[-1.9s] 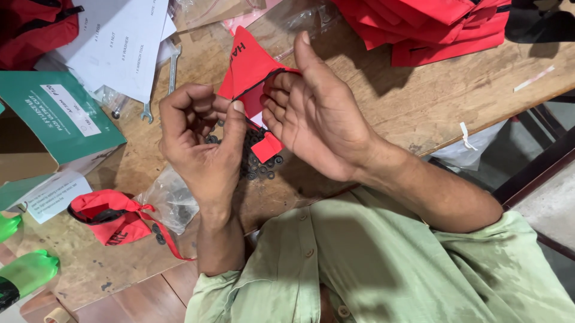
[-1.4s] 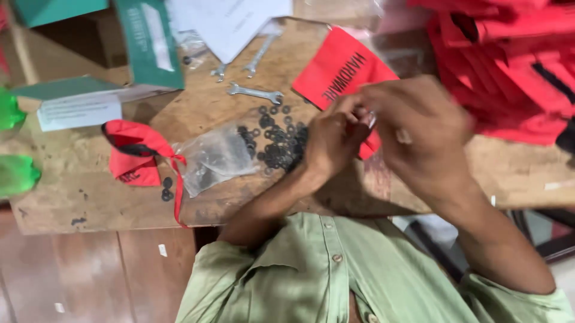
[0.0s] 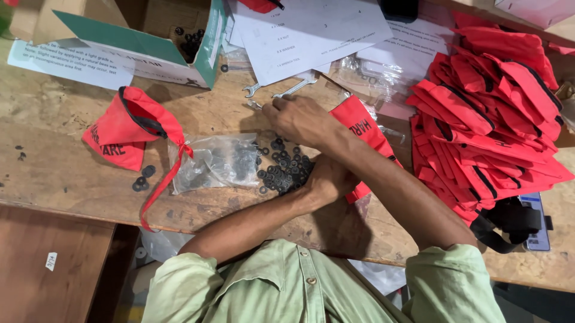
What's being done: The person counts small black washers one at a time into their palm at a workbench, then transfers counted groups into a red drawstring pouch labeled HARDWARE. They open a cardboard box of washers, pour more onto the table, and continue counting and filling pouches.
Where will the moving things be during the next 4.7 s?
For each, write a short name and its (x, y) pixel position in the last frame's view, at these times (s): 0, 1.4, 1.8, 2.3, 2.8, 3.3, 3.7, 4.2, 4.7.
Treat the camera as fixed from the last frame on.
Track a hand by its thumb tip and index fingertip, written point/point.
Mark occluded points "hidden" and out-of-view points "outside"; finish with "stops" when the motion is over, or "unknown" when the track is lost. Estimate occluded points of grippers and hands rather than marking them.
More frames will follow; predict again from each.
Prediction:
red HARDWARE zip pouch: (361, 135) (360, 138) (326, 180) stops
green and white cardboard box: (139, 40) (139, 40) (139, 40) (139, 40) (232, 54) (216, 90) (218, 71) (187, 82) (204, 77)
left hand: (358, 171)/(352, 168) (365, 169)/(378, 152) (314, 170)/(316, 156) (187, 165)/(183, 153) (106, 159)/(93, 148) (123, 136)/(67, 99) (179, 118)/(122, 78) (158, 131)/(98, 80) (171, 142)/(87, 93)
right hand: (280, 119)/(275, 111) (412, 173)/(410, 160) (335, 140)/(324, 130) (204, 91)/(174, 49) (228, 101)/(217, 77) (237, 139)/(215, 126) (264, 127)/(214, 117) (242, 76)/(248, 14) (247, 37)/(251, 36)

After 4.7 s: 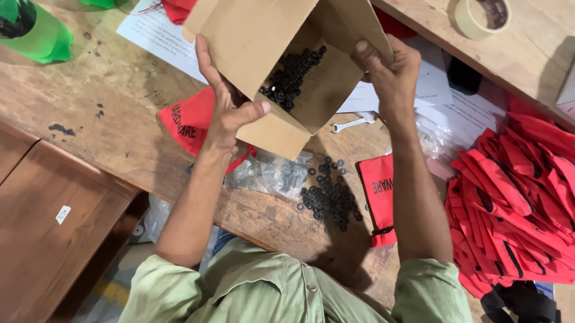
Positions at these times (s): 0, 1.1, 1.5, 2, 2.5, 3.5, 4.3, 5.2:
green and white cardboard box: (287, 63) (258, 33) (251, 29) (228, 39) (264, 48) (260, 84) hidden hidden
handful of small black nuts: hidden hidden (281, 83) (300, 90) (346, 100) (317, 157) (315, 164) (315, 165)
left hand: (261, 108)/(197, 34) (292, 117)/(220, 59) (289, 113)/(214, 69) (240, 84)/(150, 57) (225, 59)/(231, 63) (298, 128)/(326, 110) (300, 130)/(334, 120) (297, 131)/(335, 119)
right hand: (359, 43)/(357, 44) (304, 70)/(291, 70) (298, 64)/(286, 60) (313, 72)/(301, 57) (360, 81)/(356, 68) (393, 126)/(366, 118) (345, 139)/(335, 126) (347, 134)/(346, 122)

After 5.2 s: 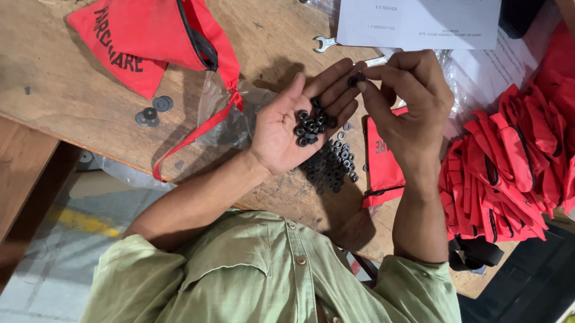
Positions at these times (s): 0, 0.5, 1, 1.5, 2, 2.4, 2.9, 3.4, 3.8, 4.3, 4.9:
left hand: (296, 73)/(348, 62) (298, 73)/(350, 72) (292, 73)/(351, 75) (294, 77)/(353, 75) (296, 75)/(355, 80) (292, 74)/(353, 77) (291, 79)/(350, 80) (285, 73)/(348, 72) (285, 74)/(348, 76) (283, 77)/(343, 77) (285, 85)/(338, 86)
right hand: (362, 86)/(364, 70) (333, 104)/(325, 86) (350, 109)/(346, 95) (368, 83)/(367, 70) (344, 125)/(323, 107) (347, 118)/(346, 103) (357, 88)/(350, 72) (342, 131)/(338, 111) (327, 133)/(314, 111) (346, 114)/(345, 103) (330, 118)/(329, 99)

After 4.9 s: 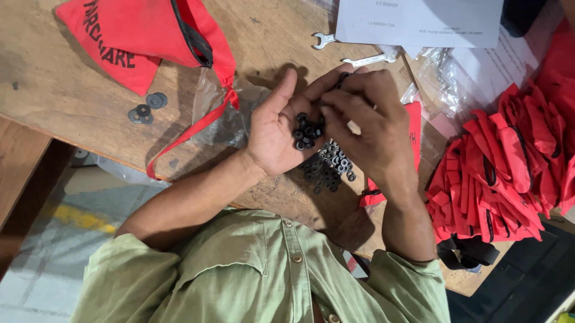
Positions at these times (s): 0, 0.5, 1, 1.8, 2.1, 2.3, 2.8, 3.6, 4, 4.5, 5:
left hand: (284, 77)/(339, 81) (281, 68)/(346, 63) (282, 69)/(346, 70) (281, 75)/(344, 67) (279, 74)/(343, 67) (278, 73)/(339, 70) (281, 70)/(341, 69) (278, 73)/(339, 64) (276, 71)/(337, 66) (277, 70)/(340, 69) (280, 74)/(335, 67)
right hand: (329, 113)/(329, 94) (365, 94)/(366, 82) (339, 129)/(328, 111) (359, 108)/(362, 97) (369, 100)/(366, 96) (361, 114)/(362, 104) (319, 140)/(316, 119) (351, 112)/(354, 100) (362, 115)/(359, 101) (314, 141)/(315, 124) (303, 141)/(309, 123)

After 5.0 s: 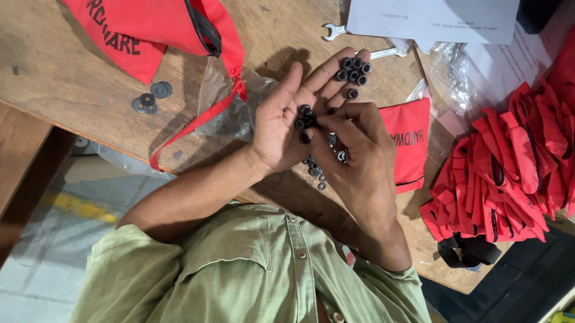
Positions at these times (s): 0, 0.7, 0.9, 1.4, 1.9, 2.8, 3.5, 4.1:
handful of small black nuts: (309, 120) (304, 121) (309, 123) (307, 123) (311, 124) (347, 76) stops
left hand: (292, 63)/(352, 56) (286, 61)/(347, 52) (287, 62)/(347, 54) (286, 61)/(347, 50) (288, 63)/(349, 60) (280, 65)/(345, 48) (271, 64)/(344, 51) (266, 63)/(346, 51)
right hand: (313, 135)/(320, 116) (308, 130)/(318, 119) (347, 103)/(359, 99) (362, 96)/(371, 87) (331, 127)/(340, 120) (280, 148)/(286, 120) (278, 148)/(294, 140) (280, 155)/(300, 148)

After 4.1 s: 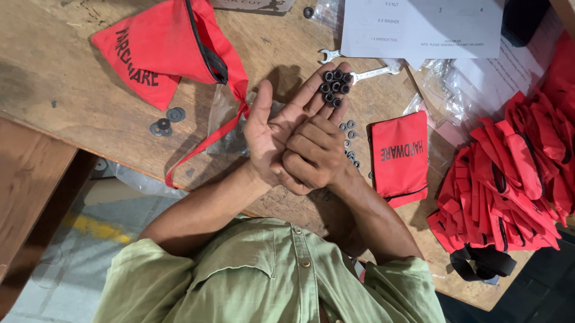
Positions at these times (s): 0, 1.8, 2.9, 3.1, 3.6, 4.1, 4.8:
handful of small black nuts: (335, 86) (341, 88) (371, 137) (376, 147) (387, 148) (382, 153) (378, 153)
left hand: (258, 78)/(331, 64) (273, 75)/(341, 66) (335, 108)/(373, 117) (344, 117)/(377, 127) (349, 123)/(384, 136) (349, 124)/(384, 136) (345, 125)/(382, 136)
right hand: (275, 162)/(293, 156) outside/(451, 50) (406, 183)/(387, 153) (403, 189)/(390, 158) (357, 186)/(368, 163) (370, 183)/(382, 164) (375, 168)/(390, 150)

